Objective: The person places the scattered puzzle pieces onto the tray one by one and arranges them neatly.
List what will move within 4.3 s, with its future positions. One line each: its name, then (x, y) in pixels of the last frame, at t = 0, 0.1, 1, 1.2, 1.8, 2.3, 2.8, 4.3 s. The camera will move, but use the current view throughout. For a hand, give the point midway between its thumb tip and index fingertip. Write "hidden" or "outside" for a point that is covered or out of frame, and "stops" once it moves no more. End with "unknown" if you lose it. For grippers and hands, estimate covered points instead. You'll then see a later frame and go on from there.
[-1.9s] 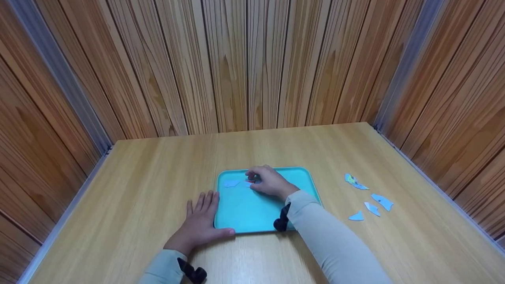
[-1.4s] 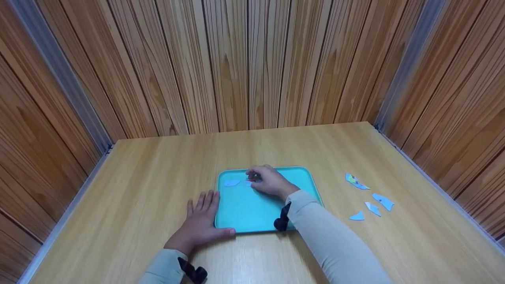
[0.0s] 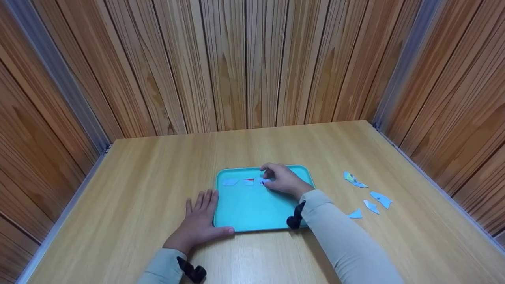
small triangular blue puzzle piece: (356, 215) (356, 215) (356, 215) (356, 215) (356, 215) (356, 215) (355, 213) (331, 194)
right hand: (265, 178) (265, 178) (299, 173) (313, 176) (340, 190) (347, 202) (356, 207) (334, 186)

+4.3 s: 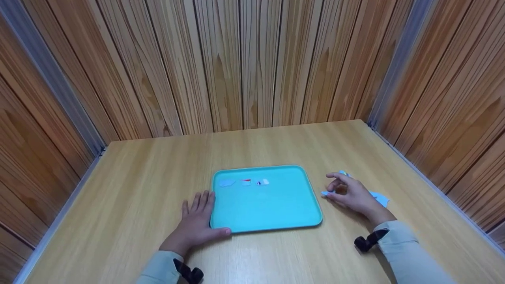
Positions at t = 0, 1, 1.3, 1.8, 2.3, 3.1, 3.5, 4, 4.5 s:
small triangular blue puzzle piece: (327, 193) (308, 182) (301, 180) (295, 178) (288, 175) (281, 175) (277, 176) stops
right hand: (330, 185) (311, 174) (306, 171) (299, 169) (293, 167) (284, 167) (281, 168) (278, 171) (278, 172)

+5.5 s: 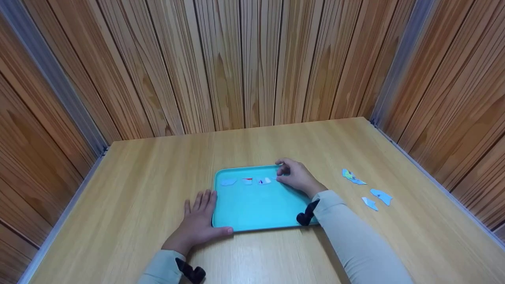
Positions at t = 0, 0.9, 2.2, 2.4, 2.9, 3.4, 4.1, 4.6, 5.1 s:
narrow white and blue puzzle piece: (369, 204) (369, 204) (369, 204) (369, 204) hidden hidden (369, 202) (368, 202) (359, 196)
right hand: (280, 171) (282, 171) (298, 169) (307, 171) (333, 180) (353, 190) (367, 197) (368, 196) (361, 191)

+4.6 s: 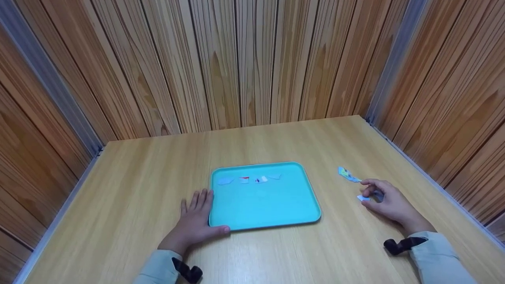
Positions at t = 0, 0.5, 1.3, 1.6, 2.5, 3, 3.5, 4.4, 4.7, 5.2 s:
narrow white and blue puzzle piece: (364, 199) (355, 194) (335, 183) (328, 182) (314, 177) (308, 177) (301, 174) (292, 174) (290, 173) (287, 174)
right hand: (364, 193) (357, 188) (337, 177) (331, 175) (316, 170) (310, 169) (303, 167) (295, 167) (293, 166) (290, 168)

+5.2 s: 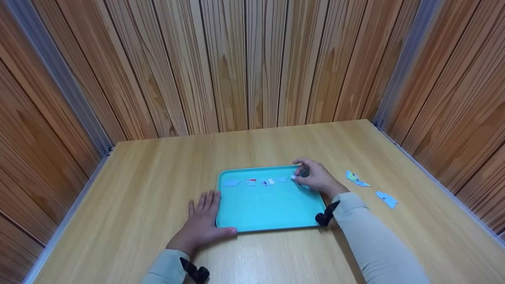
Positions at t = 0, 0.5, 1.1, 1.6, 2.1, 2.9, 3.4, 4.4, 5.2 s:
long blue puzzle piece with yellow-green print: (357, 179) (357, 179) (357, 179) (357, 179) (357, 179) (357, 179) (352, 177) (349, 178) (325, 177)
right hand: (297, 171) (297, 173) (299, 171) (320, 168) (338, 170) (352, 172) (354, 172) (353, 173) (328, 171)

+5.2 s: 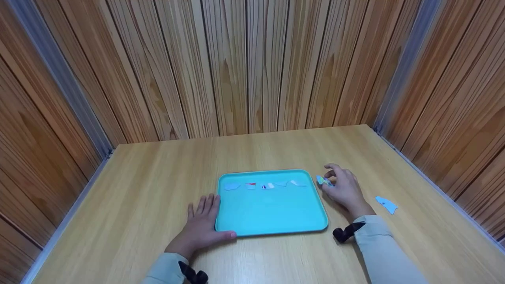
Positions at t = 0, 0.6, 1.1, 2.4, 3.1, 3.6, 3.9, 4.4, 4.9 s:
long blue puzzle piece with yellow-green print: (324, 181) (304, 184) (285, 186) (252, 198) (239, 205) (235, 206) (235, 204) stops
right hand: (327, 175) (306, 176) (286, 180) (253, 191) (241, 198) stops

